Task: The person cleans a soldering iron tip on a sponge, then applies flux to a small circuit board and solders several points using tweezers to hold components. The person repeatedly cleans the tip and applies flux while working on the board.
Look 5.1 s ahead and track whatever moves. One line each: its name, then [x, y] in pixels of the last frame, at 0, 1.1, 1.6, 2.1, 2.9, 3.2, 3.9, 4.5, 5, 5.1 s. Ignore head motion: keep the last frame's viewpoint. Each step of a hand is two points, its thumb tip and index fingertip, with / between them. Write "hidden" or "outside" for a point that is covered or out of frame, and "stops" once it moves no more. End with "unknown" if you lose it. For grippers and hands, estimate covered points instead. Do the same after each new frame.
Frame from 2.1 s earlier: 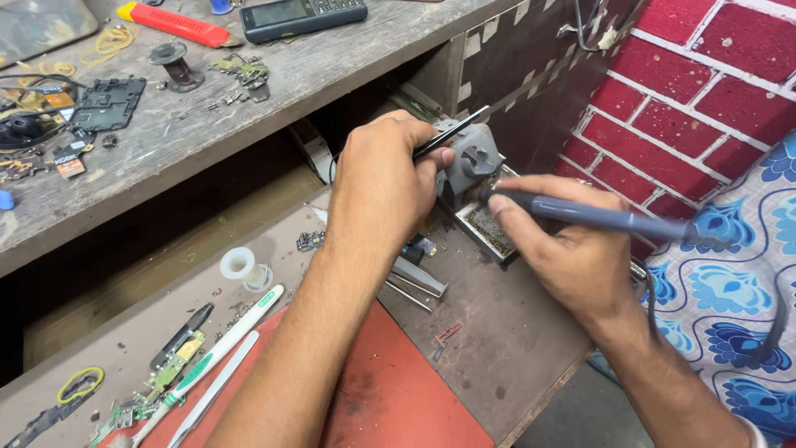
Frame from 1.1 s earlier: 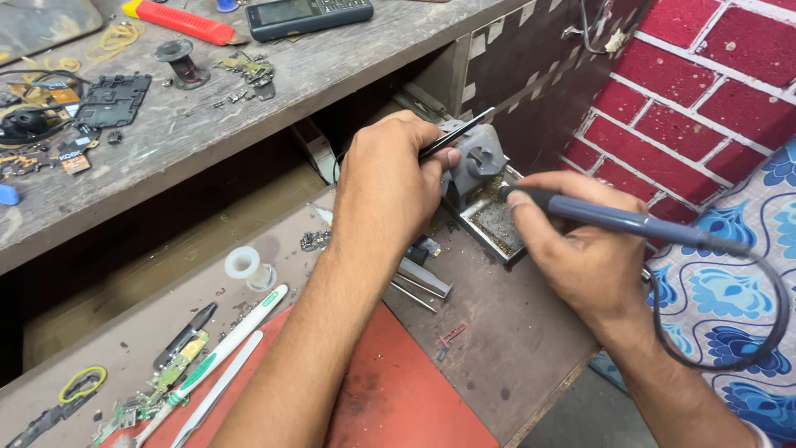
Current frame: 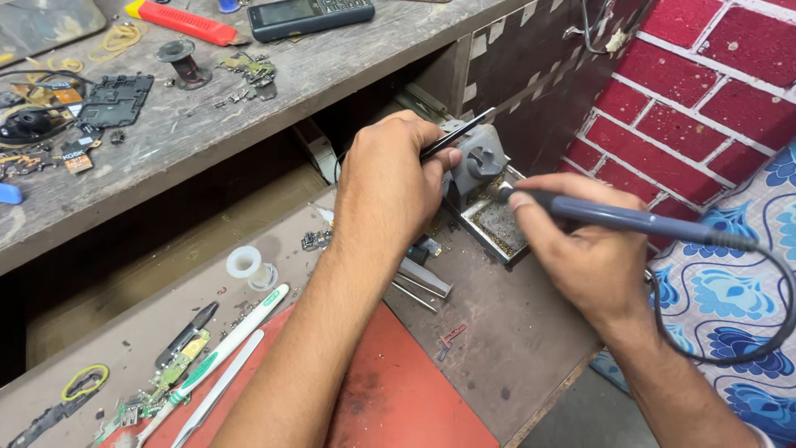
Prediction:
blue-grey soldering iron: [602, 215] [596, 219] [662, 214] [596, 222] [518, 245] [512, 242] stops
black tweezers: [450, 137] [451, 138] [447, 137] [266, 139] [247, 250] [287, 244] [303, 253] stops
white plastic solder spool: [251, 269] [251, 269] [251, 269] [258, 266] [270, 261] [322, 259] [331, 264] stops
left hand: [452, 155]/[446, 143] [455, 154]/[447, 142] [455, 154]/[450, 127] [270, 183]/[299, 166] [268, 261]/[261, 218] [322, 265]/[317, 220] [329, 267]/[323, 221] [331, 269]/[322, 223] [327, 267]/[319, 223] [325, 265]/[317, 220]
right hand: [522, 198]/[520, 184] [512, 201]/[514, 188] [583, 188]/[577, 189] [528, 209]/[506, 204] [451, 252]/[434, 245] [449, 248]/[442, 247] [452, 252]/[441, 250] [449, 256]/[438, 251] stops

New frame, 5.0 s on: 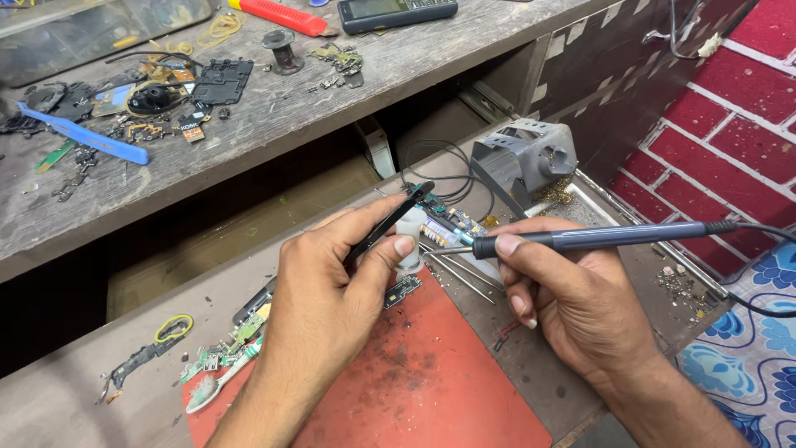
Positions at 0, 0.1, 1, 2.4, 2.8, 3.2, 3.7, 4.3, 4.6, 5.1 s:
blue-grey soldering iron: [580, 238] [578, 239] [576, 239] [576, 255] [549, 266] [543, 270] [503, 274] [498, 273] stops
black tweezers: [384, 227] [383, 225] [381, 225] [298, 186] [307, 260] [310, 265] stops
white plastic solder spool: [408, 238] [408, 238] [404, 238] [328, 233] stops
left hand: [407, 240]/[401, 199] [406, 238]/[400, 196] [402, 239]/[399, 198] [306, 228]/[312, 214] [322, 276]/[321, 259] [323, 285]/[324, 264] [324, 288]/[325, 272] stops
right hand: [514, 243]/[501, 239] [514, 244]/[501, 240] [512, 246]/[499, 242] [489, 258]/[471, 240] [451, 274]/[438, 253] [438, 273]/[437, 250] [418, 299]/[414, 284] [421, 309]/[414, 288] stops

